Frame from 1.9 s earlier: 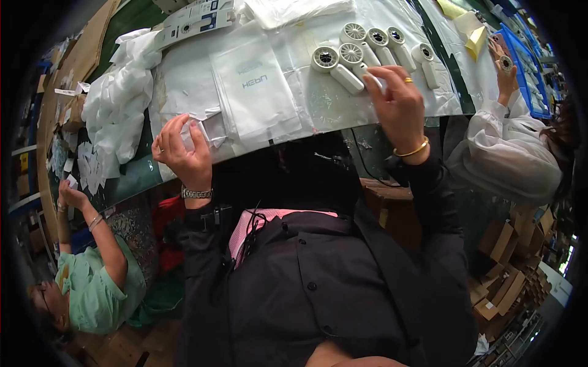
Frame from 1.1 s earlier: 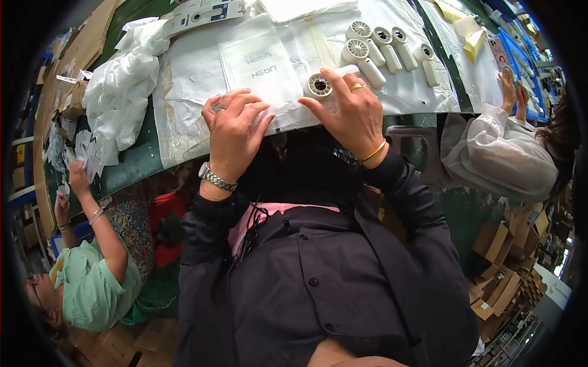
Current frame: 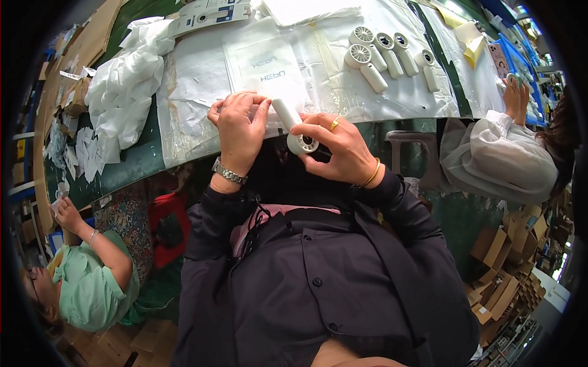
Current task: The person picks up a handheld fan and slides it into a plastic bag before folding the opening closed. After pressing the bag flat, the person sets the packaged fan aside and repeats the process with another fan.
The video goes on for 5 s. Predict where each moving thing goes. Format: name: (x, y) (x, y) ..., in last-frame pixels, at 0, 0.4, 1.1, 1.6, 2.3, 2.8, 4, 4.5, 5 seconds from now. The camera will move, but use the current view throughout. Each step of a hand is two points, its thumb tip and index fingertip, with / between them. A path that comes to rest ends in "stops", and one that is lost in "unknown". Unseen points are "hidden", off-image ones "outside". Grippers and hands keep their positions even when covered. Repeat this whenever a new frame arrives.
white handheld fan: (294, 128) (295, 132) (293, 109) (285, 113) (281, 94) (277, 86) stops
translucent white plastic bag: (270, 79) (284, 78) (289, 81) (286, 91) (281, 91) (280, 95) stops
left hand: (269, 103)/(266, 103) (276, 102)/(274, 98) (269, 106)/(257, 88) (270, 129)/(284, 125) (278, 132)/(284, 133) (274, 132)/(279, 142) (266, 134)/(274, 156) (257, 130)/(263, 153) (269, 133)/(278, 150)
right hand: (308, 153)/(295, 129) (304, 156)/(290, 129) (290, 133)/(295, 100) (289, 135)/(295, 103) (299, 103)/(292, 85) (310, 126)/(313, 114) (272, 152)/(272, 145) (281, 151)/(285, 142) (273, 151)/(277, 142)

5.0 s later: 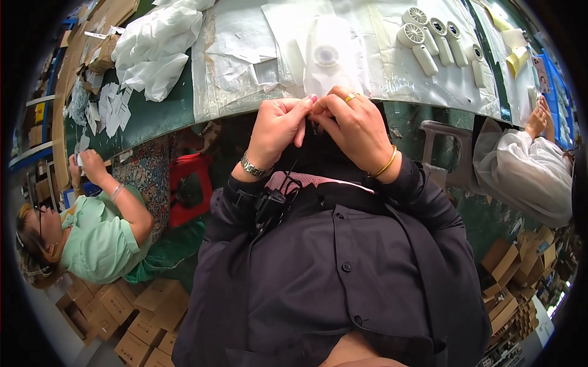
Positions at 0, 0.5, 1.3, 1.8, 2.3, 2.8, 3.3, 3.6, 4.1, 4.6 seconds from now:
white handheld fan: (324, 51) (323, 67) (325, 58) (323, 61) (323, 65) (322, 66) (316, 66) (319, 71) (333, 52) (273, 34)
translucent white plastic bag: (329, 61) (329, 72) (326, 79) (328, 70) (323, 65) (322, 66) (316, 66) (319, 71) (333, 52) (272, 30)
left hand: (312, 97)/(320, 116) (306, 95)/(308, 116) (285, 99)/(292, 81) (305, 96)/(314, 87) (309, 66)/(301, 68) (306, 65)/(296, 77) (299, 57)/(287, 64) (315, 55)/(293, 59) (336, 60)/(322, 44) (271, 45)/(247, 24)
right hand: (314, 115)/(320, 107) (331, 129)/(342, 124) (379, 112)/(377, 94) (350, 105)/(339, 92) (343, 65)/(353, 76) (339, 62)/(351, 73) (343, 65)/(352, 59) (331, 88)/(333, 62) (338, 85)/(347, 63) (335, 86)/(349, 64)

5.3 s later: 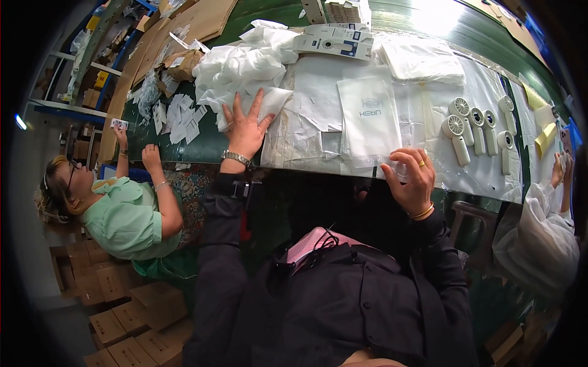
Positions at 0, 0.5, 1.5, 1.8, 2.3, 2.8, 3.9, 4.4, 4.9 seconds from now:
white handheld fan: (260, 104) (248, 78) hidden hidden hidden hidden hidden hidden hidden
white handheld fan: (457, 138) (457, 138) (434, 157) (435, 156) (395, 158) (387, 165) (381, 176) (377, 170) (373, 159)
translucent white plastic bag: (260, 104) (248, 78) hidden hidden hidden hidden hidden hidden hidden
translucent white plastic bag: (369, 117) (369, 117) (369, 117) (369, 117) (368, 127) (367, 127) (373, 129) (360, 136) (368, 145)
left hand: (271, 116)/(262, 91) (261, 87)/(257, 65) (360, 166)/(364, 153) (356, 167)/(357, 162) (362, 166)/(363, 159) (364, 158)/(361, 154) (369, 152)/(367, 146) (359, 159)/(361, 154) (367, 181)/(372, 178)
right hand: (387, 164)/(395, 158) (388, 165)/(395, 160) (442, 158)/(439, 142) (425, 164)/(435, 149) (386, 182)/(398, 156) (382, 189)/(389, 163) (376, 197)/(380, 164) (371, 187)/(382, 158) (375, 176)/(384, 148)

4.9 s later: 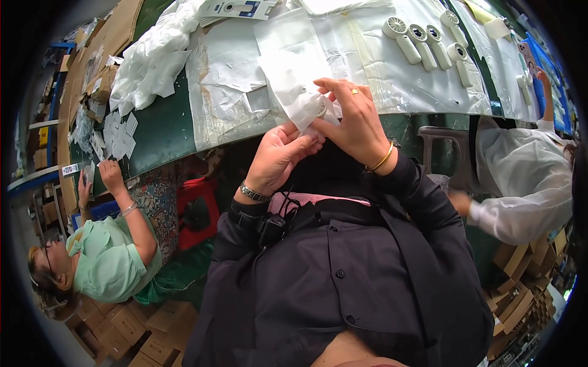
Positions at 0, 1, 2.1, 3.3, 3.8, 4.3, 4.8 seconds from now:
white handheld fan: (306, 103) (291, 83) (300, 73) stops
translucent white plastic bag: (297, 90) (296, 90) (312, 97) (310, 93) (308, 102) (307, 105) (301, 90)
left hand: (309, 129)/(314, 124) (300, 124)/(311, 143) (295, 132)/(299, 144) (297, 126)/(301, 146) (279, 130)/(284, 143) (264, 129)/(271, 108) (289, 121)/(294, 112)
right hand: (317, 121)/(316, 88) (318, 91)/(308, 65) (357, 126)/(360, 129) (306, 147)/(310, 138) (423, 109)/(411, 113) (359, 126)/(351, 110) (330, 117)/(323, 106)

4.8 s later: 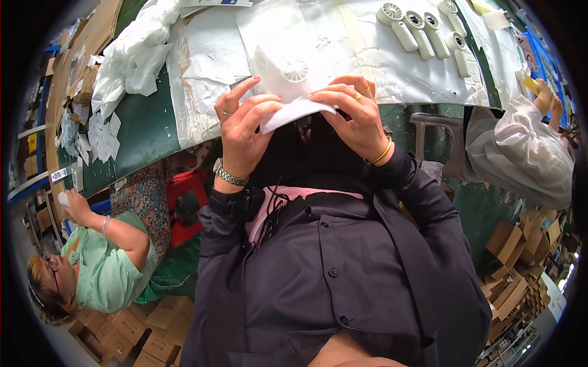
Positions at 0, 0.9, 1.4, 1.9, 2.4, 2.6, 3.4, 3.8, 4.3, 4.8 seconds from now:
white handheld fan: (287, 68) (280, 68) (279, 65) (278, 63) (284, 53) (283, 54) (167, 99) (135, 107) (138, 101) (136, 113)
translucent white plastic bag: (289, 81) (280, 68) (279, 65) (278, 64) (285, 53) (284, 54) (167, 99) (135, 107) (138, 101) (136, 113)
left hand: (277, 114)/(282, 105) (254, 80)/(247, 95) (253, 74)/(241, 87) (257, 59)/(241, 75) (276, 59)/(255, 60) (275, 61)/(250, 52) (161, 104)/(155, 109) (131, 111)/(131, 115) (139, 102)/(138, 100) (165, 115)/(149, 118)
right hand: (320, 109)/(313, 98) (303, 72)/(315, 86) (299, 73)/(311, 82) (291, 73)/(304, 74) (294, 76)/(303, 78) (293, 79)/(302, 80) (304, 79)/(314, 81) (308, 79)/(318, 82) (304, 80)/(314, 86) (382, 45)/(371, 48)

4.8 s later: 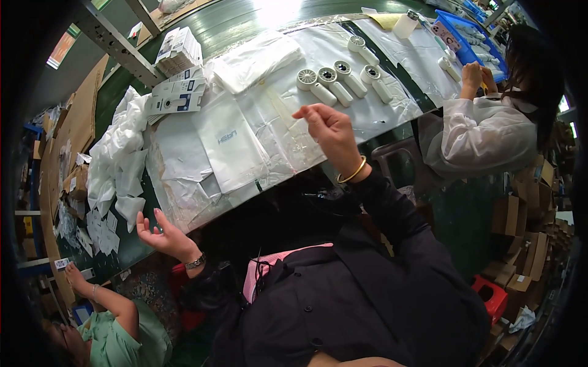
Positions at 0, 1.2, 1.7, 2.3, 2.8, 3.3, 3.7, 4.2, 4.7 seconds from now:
white handheld fan: (314, 85) (314, 85) (314, 85) (314, 85) (310, 76) (297, 128) (304, 122) (296, 129) (264, 161)
left hand: (154, 209)/(142, 213) (297, 190)/(298, 180) (246, 194)/(248, 189) (253, 201)/(244, 211) (214, 220)/(210, 221) (171, 233)/(161, 217) (131, 238)/(142, 216) (211, 191)/(207, 183) (240, 183)/(237, 174)
right hand: (303, 112)/(298, 117) (337, 119)/(257, 137) (287, 254)/(271, 235) (293, 149)/(290, 138) (304, 86)/(305, 67) (290, 142)/(284, 119) (294, 133)/(301, 110) (292, 138)/(298, 116) (271, 177)/(268, 153)

